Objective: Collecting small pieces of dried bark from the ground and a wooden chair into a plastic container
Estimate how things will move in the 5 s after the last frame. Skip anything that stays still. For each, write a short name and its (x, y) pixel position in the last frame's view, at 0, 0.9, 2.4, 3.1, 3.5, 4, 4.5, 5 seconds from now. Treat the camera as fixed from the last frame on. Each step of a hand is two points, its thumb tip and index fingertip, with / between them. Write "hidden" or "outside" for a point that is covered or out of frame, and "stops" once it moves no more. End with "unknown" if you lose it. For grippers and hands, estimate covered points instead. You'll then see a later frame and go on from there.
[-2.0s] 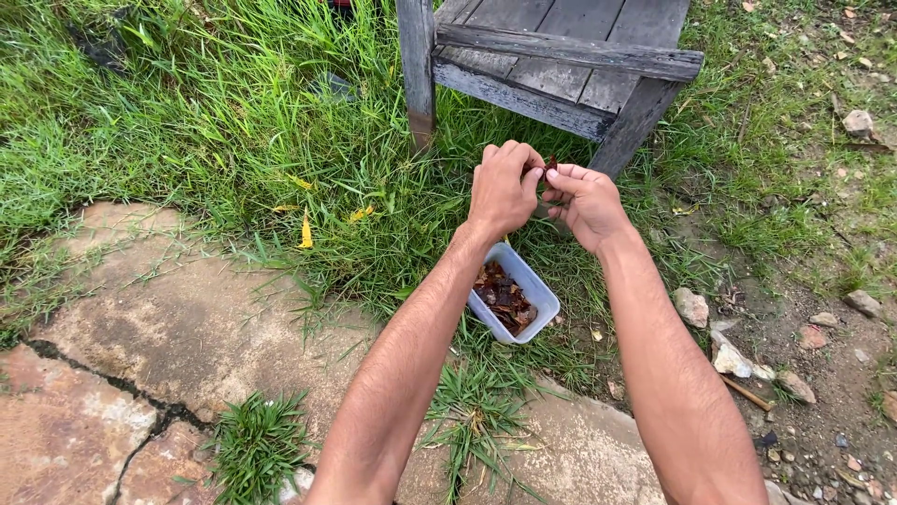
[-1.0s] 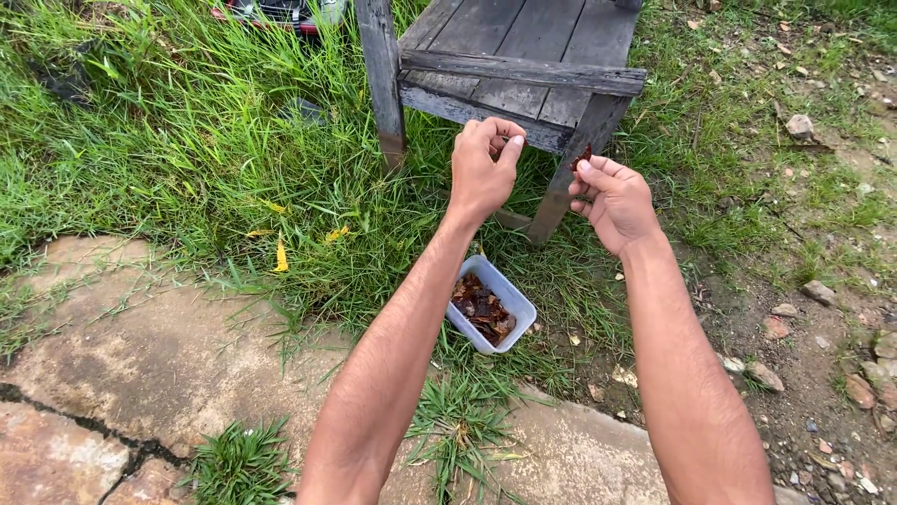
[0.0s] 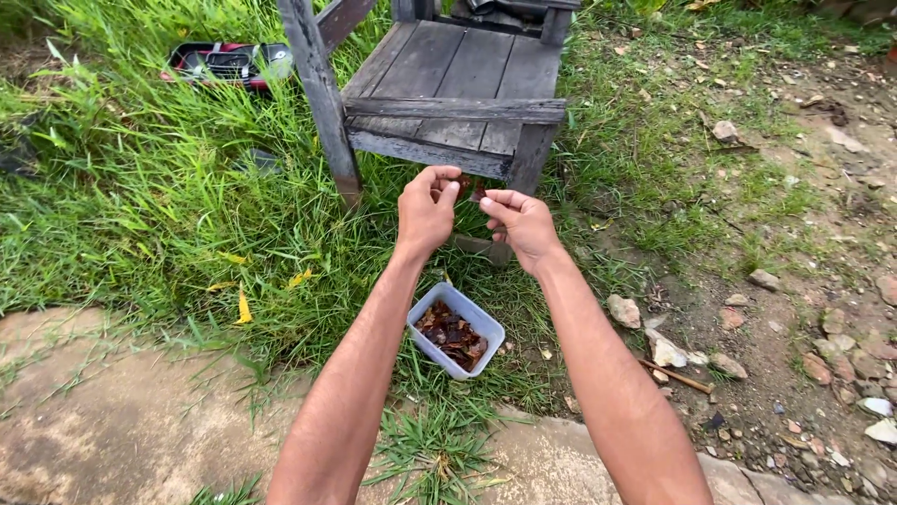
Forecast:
reddish-brown piece of bark: (479, 189) (475, 214) (442, 261) (464, 211) (481, 203) stops
small brown bark fragment: (462, 182) (436, 205) hidden hidden hidden hidden hidden hidden
left hand: (454, 188)/(459, 173) (426, 214)/(429, 199) (437, 265)/(440, 258) (461, 215)/(460, 211) (475, 208)/(477, 204) stops
right hand: (481, 203)/(485, 195) (477, 220)/(483, 216) (444, 265)/(442, 257) (470, 216)/(468, 210) (484, 205)/(485, 200) (493, 204)/(490, 196) (486, 205)/(486, 197) (480, 207)/(480, 200)

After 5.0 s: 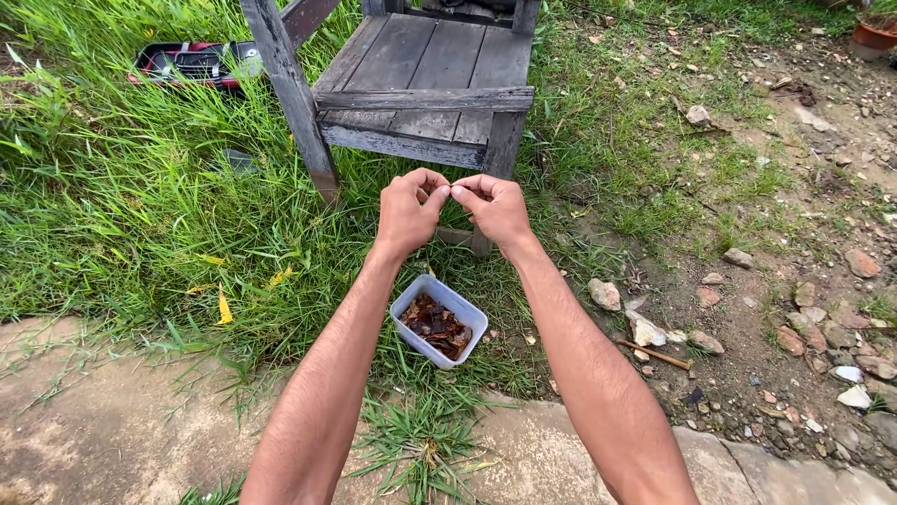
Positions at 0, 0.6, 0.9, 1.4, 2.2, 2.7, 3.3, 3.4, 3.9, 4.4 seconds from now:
reddish-brown piece of bark: (451, 187) (451, 182) (472, 173) (457, 185) (434, 237) (434, 264) (437, 270) (437, 269) (437, 267) (437, 257)
small dark bark fragment: hidden hidden hidden hidden (428, 237) (427, 281) (433, 304) hidden hidden hidden
left hand: (448, 191)/(449, 189) (443, 183)/(446, 181) (429, 180)/(431, 176) (432, 188)/(436, 179) (420, 235)/(422, 229) (423, 284)/(425, 280) (433, 304)/(432, 292) (434, 303)/(433, 292) (425, 302)/(430, 292) (435, 268)/(435, 253)
right hand: (454, 190)/(453, 183) (454, 182)/(453, 178) (476, 175)/(472, 168) (464, 191)/(459, 181) (441, 237)/(438, 232) (442, 265)/(439, 259) (444, 271)/(441, 265) (443, 271)/(440, 265) (446, 268)/(443, 262) (446, 257)/(442, 250)

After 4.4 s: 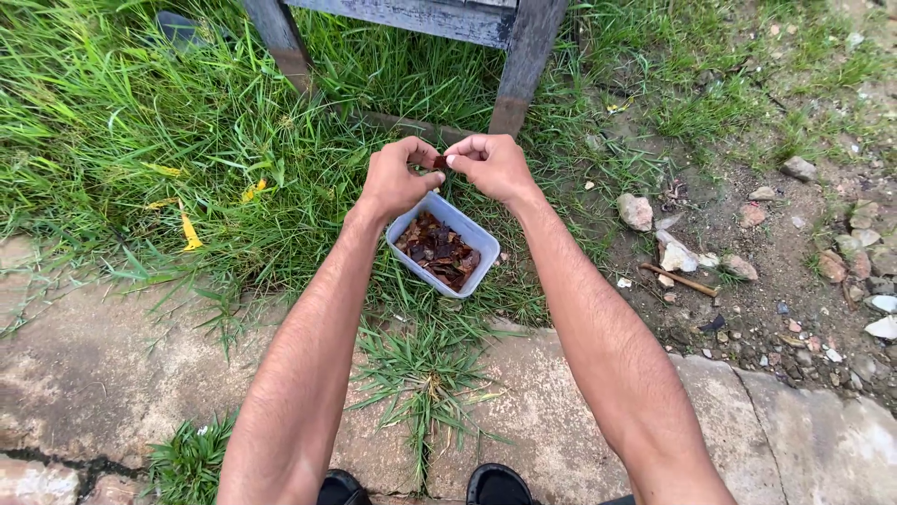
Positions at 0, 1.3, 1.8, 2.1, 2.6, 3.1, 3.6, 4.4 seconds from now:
reddish-brown piece of bark: (440, 163) (490, 33) (494, 34) (490, 41) (486, 43) (500, 37) (468, 153) (445, 207)
left hand: (438, 178)/(438, 158) (484, 41)/(484, 31) (489, 41)/(489, 41) (487, 49)/(483, 49) (478, 52)/(481, 48) (441, 27)/(441, 12) (438, 117)/(434, 109) (423, 205)/(424, 203)
right hand: (452, 163)/(447, 153) (497, 42)/(497, 29) (496, 42)/(490, 38) (492, 45)/(486, 47) (489, 43)/(482, 47) (504, 35)/(498, 33) (470, 149)/(466, 140) (442, 203)/(444, 197)

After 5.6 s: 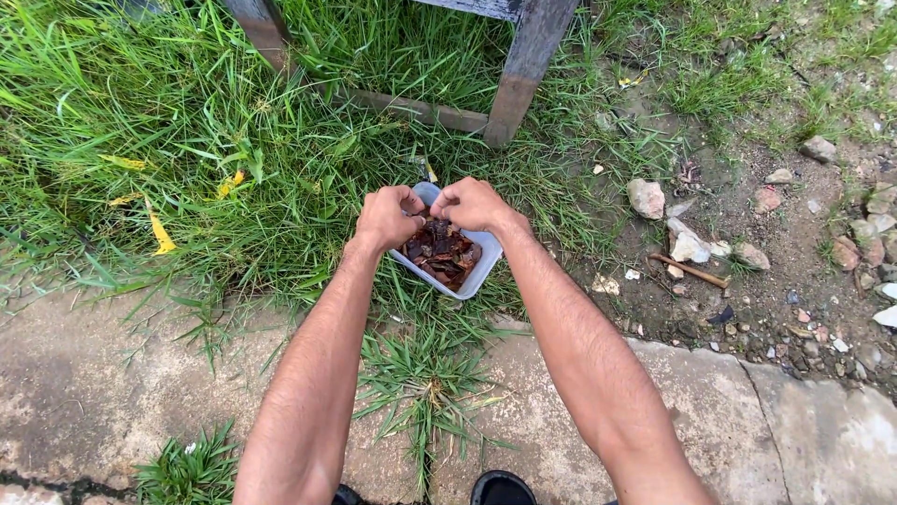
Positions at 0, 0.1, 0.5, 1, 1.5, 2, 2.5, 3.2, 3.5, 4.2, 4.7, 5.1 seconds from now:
translucent plastic container of bark: (446, 247) (446, 247) (446, 247) (434, 246) (439, 252) (439, 241) (427, 235) (386, 152) (328, 157) (295, 161) (225, 184) (142, 247)
left hand: (422, 221)/(423, 210) (422, 221)/(421, 210) (418, 225)/(415, 215) (386, 256)/(371, 264) (398, 251)/(394, 264) (391, 238)/(390, 249) (371, 228)/(370, 231) (307, 146)/(295, 124) (239, 156)/(230, 134) (213, 155)/(202, 140) (148, 200)/(137, 179) (71, 271)/(55, 247)
right hand: (443, 214)/(431, 214) (439, 213)/(429, 213) (446, 218)/(439, 215) (465, 233)/(472, 207) (474, 243)/(479, 236) (478, 236)/(485, 228) (469, 228)/(475, 223) (462, 130)/(468, 133) (411, 126)/(418, 133) (379, 130)/(390, 137) (310, 150)/(324, 159) (221, 199)/(239, 209)

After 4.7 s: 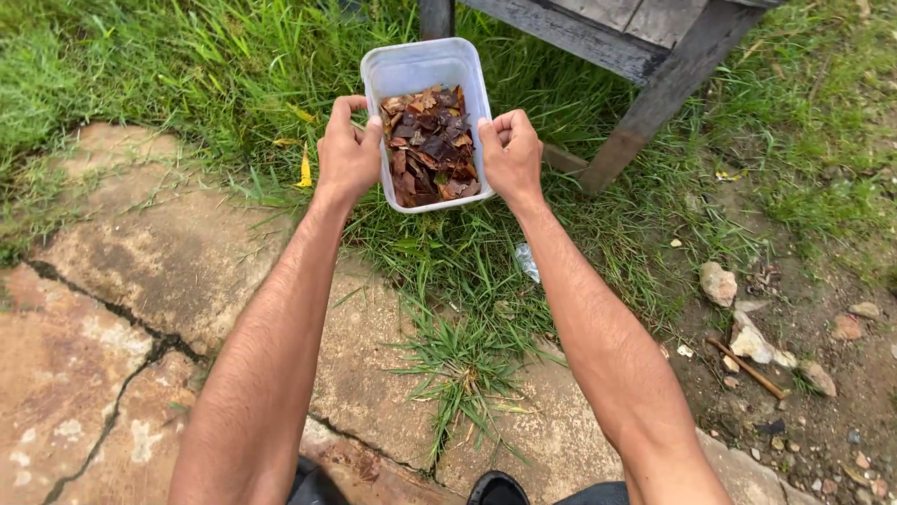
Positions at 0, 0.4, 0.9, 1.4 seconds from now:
translucent plastic container of bark: (428, 126) (353, 155) (252, 211) (168, 278)
left hand: (372, 123)/(370, 107) (300, 157)/(296, 138) (208, 231)/(192, 213) (127, 303)/(112, 292)
right hand: (485, 123)/(490, 133) (408, 141)/(413, 153) (299, 187)/(311, 198) (218, 252)/(223, 250)

